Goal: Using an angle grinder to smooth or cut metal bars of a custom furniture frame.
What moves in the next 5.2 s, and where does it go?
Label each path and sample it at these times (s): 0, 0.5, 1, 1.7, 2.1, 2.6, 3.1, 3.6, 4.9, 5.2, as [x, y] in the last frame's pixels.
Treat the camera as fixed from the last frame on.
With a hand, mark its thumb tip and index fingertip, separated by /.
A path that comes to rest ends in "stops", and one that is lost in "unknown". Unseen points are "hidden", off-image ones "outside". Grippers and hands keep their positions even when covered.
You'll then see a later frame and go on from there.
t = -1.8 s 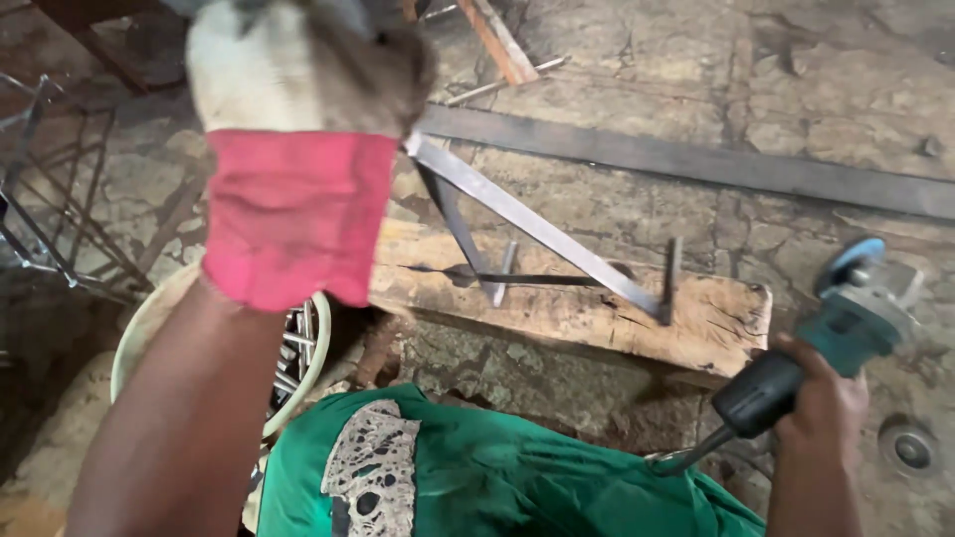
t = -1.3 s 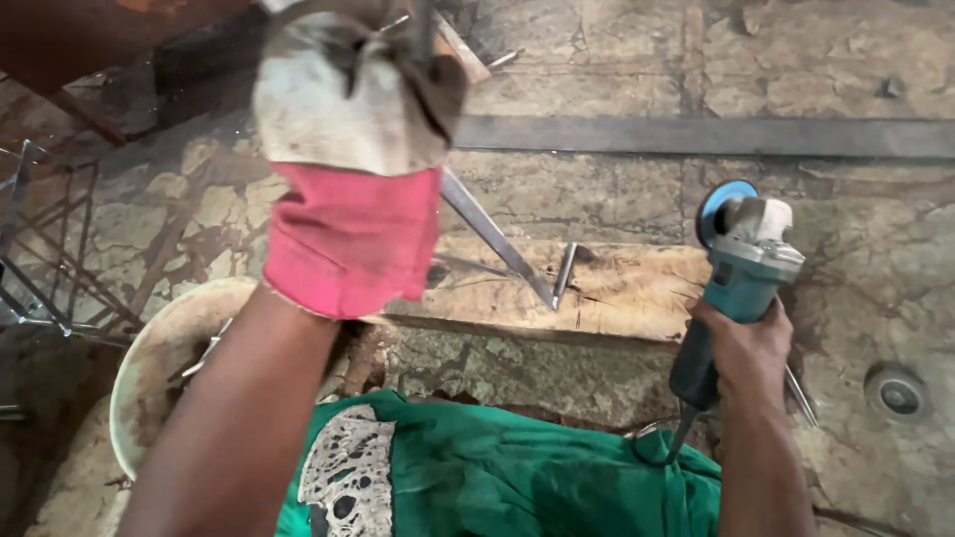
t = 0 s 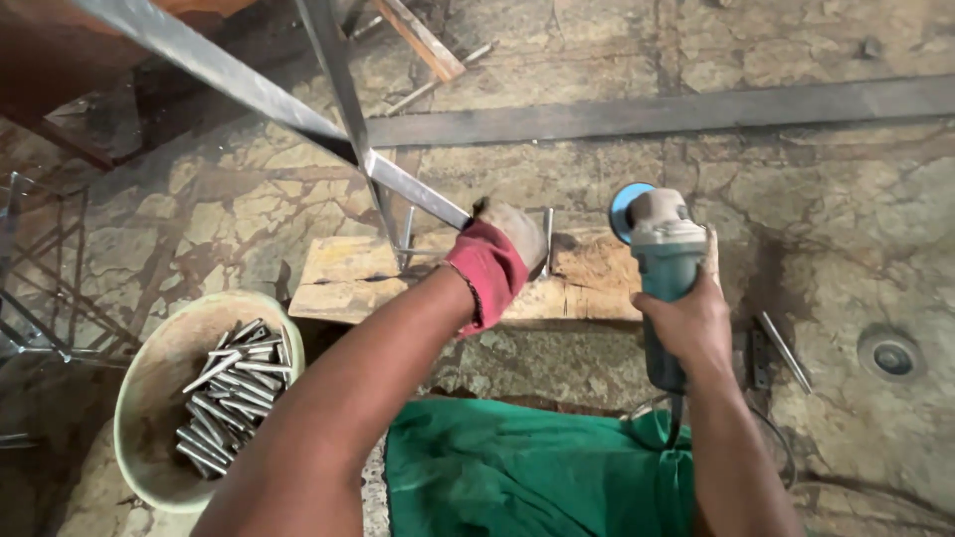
teal angle grinder with blue disc: [667, 270] [630, 274] [625, 283] [624, 289] stops
welded crossed-bar steel frame: [367, 160] [381, 144] [398, 111] [420, 102] [422, 103] [434, 103] [436, 101] stops
left hand: [519, 246]/[515, 243] [527, 237]/[523, 231] [539, 229]/[534, 223] [542, 237]/[538, 229] [543, 239]/[540, 228] [544, 239]/[539, 230] [543, 242]/[539, 230] [542, 240]/[539, 231] [548, 240]/[545, 236] [553, 240]/[550, 234]
right hand: [640, 297]/[686, 270] [626, 311]/[659, 266] [611, 320]/[648, 274] [610, 324]/[643, 284] stops

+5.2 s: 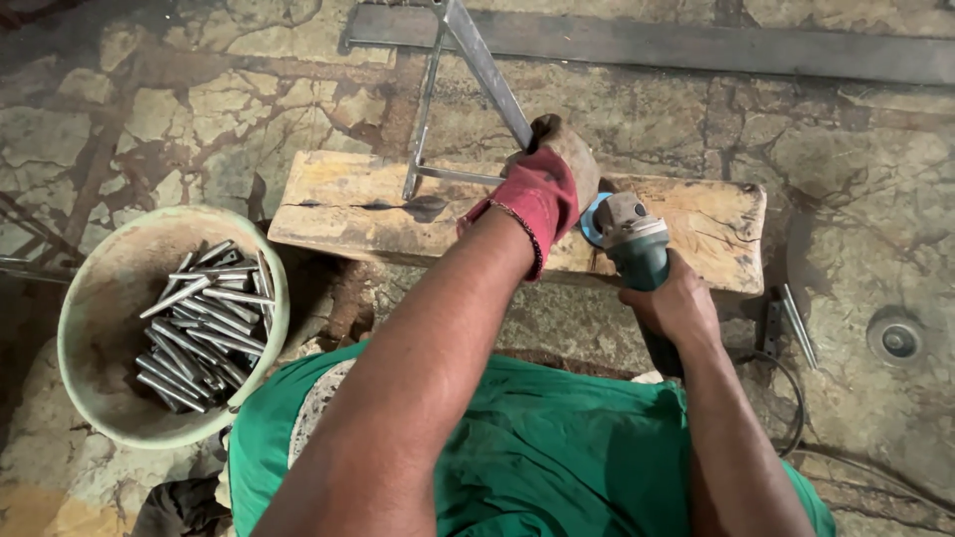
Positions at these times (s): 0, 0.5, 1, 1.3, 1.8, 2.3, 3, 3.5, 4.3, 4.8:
left hand: [567, 196]/[563, 188] [566, 196]/[561, 189] [559, 191]/[557, 193] [566, 185]/[563, 185] [564, 178]/[558, 174] [546, 199]/[546, 188] [556, 189]/[553, 185] [493, 231]/[495, 222] [560, 189]/[558, 185] [560, 189]/[557, 185]

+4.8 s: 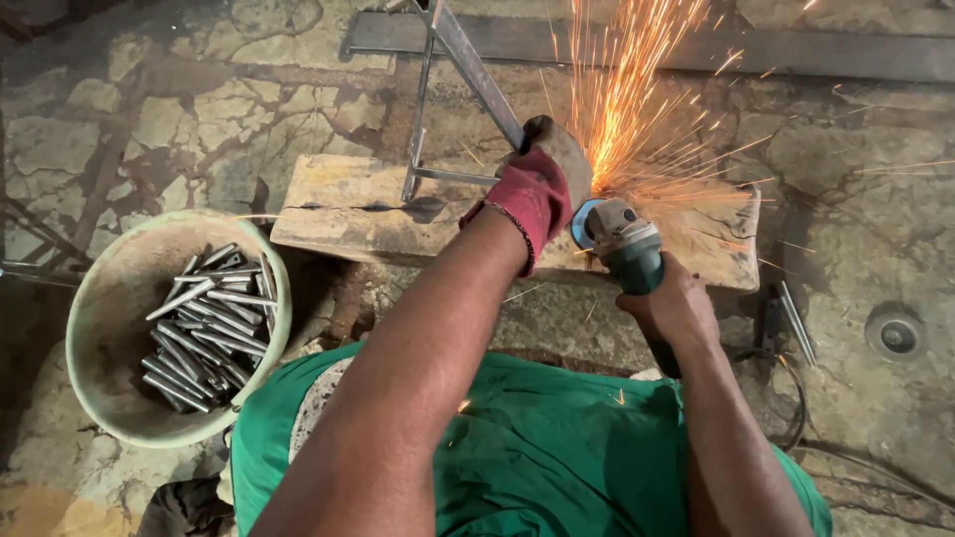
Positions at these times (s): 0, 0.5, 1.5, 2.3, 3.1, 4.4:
welded crossed-bar steel frame: [437, 16] [431, 13] [434, 13] [415, 17] stops
left hand: [554, 186]/[551, 183] [527, 210]/[521, 208] [554, 192]/[550, 187] [546, 192]/[540, 181] [540, 192]/[534, 181] [546, 187]/[539, 177]

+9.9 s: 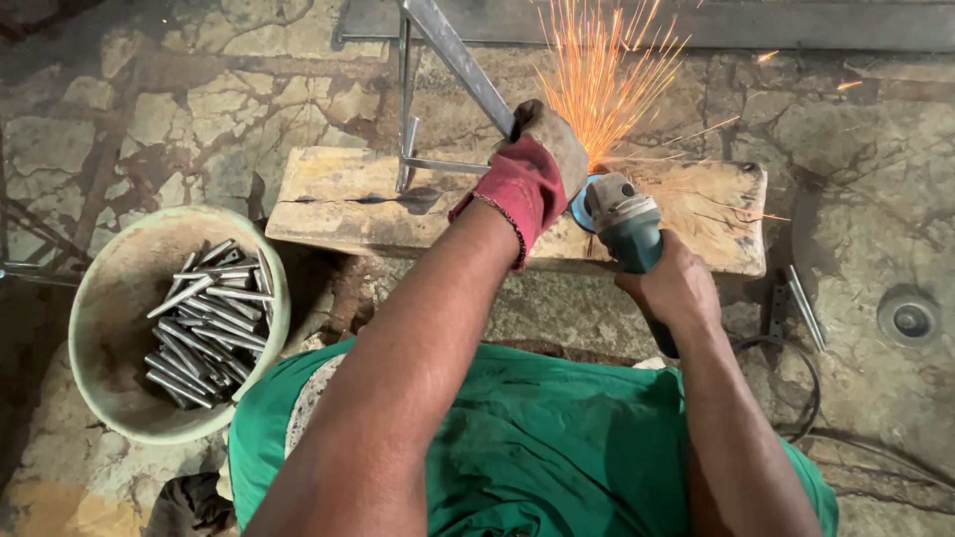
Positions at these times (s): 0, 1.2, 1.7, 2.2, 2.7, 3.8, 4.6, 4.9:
left hand: [544, 180]/[541, 174] [544, 179]/[541, 174] [543, 183]/[541, 174] [553, 178]/[545, 167] [538, 184]/[536, 174] [541, 180]/[536, 171] [536, 186]/[537, 176] [518, 196]/[523, 183]

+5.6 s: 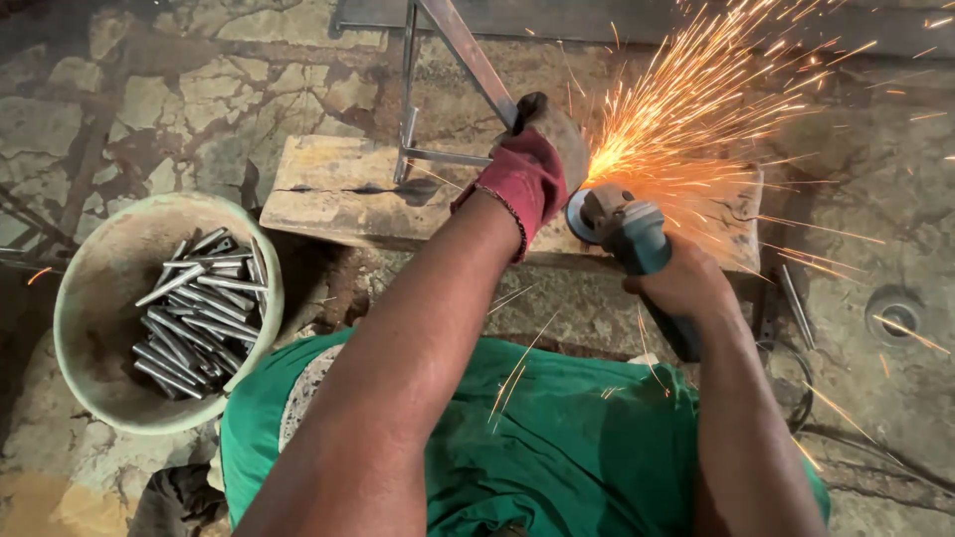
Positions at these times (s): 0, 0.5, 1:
welded crossed-bar steel frame: [422, 3] [422, 3] outside

